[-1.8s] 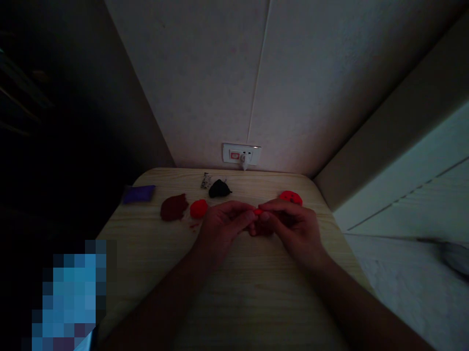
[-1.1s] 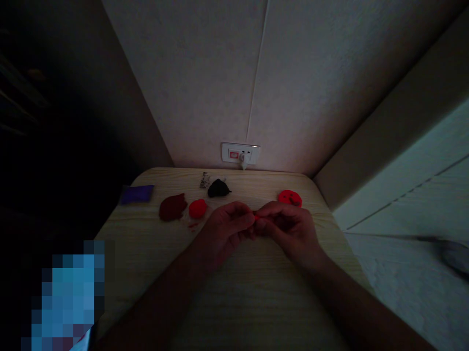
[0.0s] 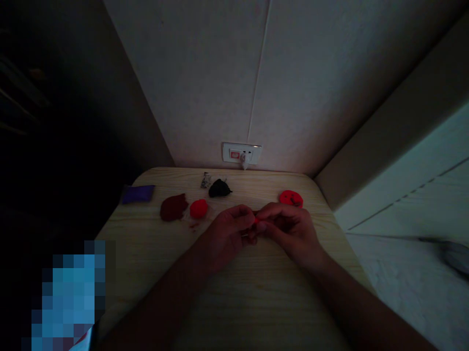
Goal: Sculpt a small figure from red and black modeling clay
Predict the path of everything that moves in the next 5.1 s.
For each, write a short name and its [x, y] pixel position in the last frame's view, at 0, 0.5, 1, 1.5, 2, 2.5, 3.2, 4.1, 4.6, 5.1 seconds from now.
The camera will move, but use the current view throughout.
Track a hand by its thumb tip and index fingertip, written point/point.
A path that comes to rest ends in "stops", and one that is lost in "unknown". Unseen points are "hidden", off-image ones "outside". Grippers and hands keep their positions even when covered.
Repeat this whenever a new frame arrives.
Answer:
small bright red clay piece: [256, 221] [258, 220] [258, 217] stops
left hand: [258, 216]/[252, 220] [257, 217]/[250, 221] [256, 214]/[256, 216] [259, 215]/[254, 211] [260, 216]/[254, 212] [257, 215]/[252, 211] [258, 218]/[255, 213] stops
right hand: [257, 231]/[259, 221] [257, 228]/[258, 219] [257, 228]/[261, 220] [259, 222]/[260, 209] [261, 218]/[260, 213] [261, 219]/[260, 214] [258, 222]/[260, 216] [259, 218]/[262, 217] [259, 222]/[262, 222] [259, 223]/[260, 222]

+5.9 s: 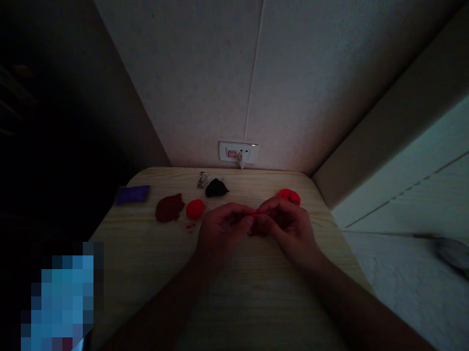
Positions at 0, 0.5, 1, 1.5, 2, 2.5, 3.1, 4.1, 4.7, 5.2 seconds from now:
right hand: [255, 218]/[260, 217] [260, 214]/[259, 215] [253, 223]/[258, 218] [253, 225]/[259, 219] [253, 227]/[259, 219] [252, 229]/[257, 222] [262, 214]/[262, 212] [256, 227]/[255, 219] [255, 234]/[255, 220] [254, 231]/[259, 219]

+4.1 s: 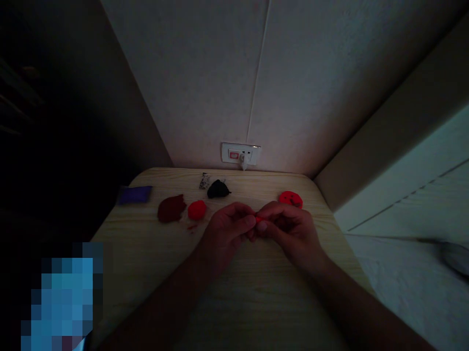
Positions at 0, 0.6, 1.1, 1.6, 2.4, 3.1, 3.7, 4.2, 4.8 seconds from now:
right hand: [259, 230]/[258, 221] [258, 236]/[258, 222] [257, 234]/[262, 221] [257, 224]/[259, 218] [257, 222]/[258, 214] stops

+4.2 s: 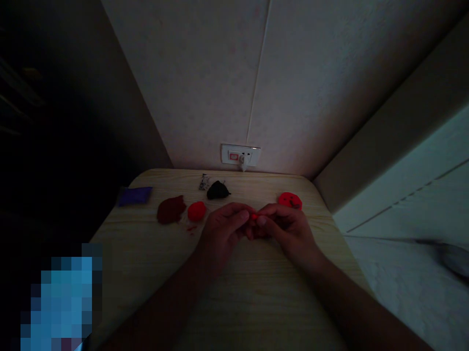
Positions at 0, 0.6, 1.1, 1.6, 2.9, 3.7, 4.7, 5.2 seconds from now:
left hand: [252, 212]/[254, 213] [257, 217]/[255, 216] [257, 220]/[254, 216] [261, 223]/[260, 220] [260, 223]/[260, 221] [260, 223]/[262, 220] [259, 221]/[256, 221] [257, 219]/[255, 219]
right hand: [256, 220]/[257, 223] [257, 221]/[257, 226] [258, 218]/[257, 223] [261, 217]/[260, 230] [262, 215]/[261, 233] [260, 217]/[262, 234] [256, 224]/[258, 231] [256, 226]/[260, 227]

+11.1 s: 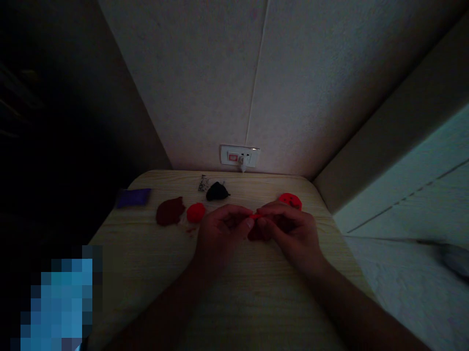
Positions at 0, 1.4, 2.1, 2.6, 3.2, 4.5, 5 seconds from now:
small bright red clay piece: [256, 216] [259, 216] [258, 220] [258, 222] [259, 230] [255, 224] [257, 223]
left hand: [255, 220]/[251, 216] [243, 214]/[248, 214] [261, 221]/[255, 226] [262, 226]/[249, 223] [261, 232]/[254, 227] [255, 234]/[252, 219] [254, 234]/[252, 220]
right hand: [259, 221]/[258, 215] [262, 212]/[260, 219] [261, 221]/[258, 221] [263, 219]/[258, 225] [260, 231]/[257, 230] [264, 225]/[259, 225] [265, 224]/[260, 224]

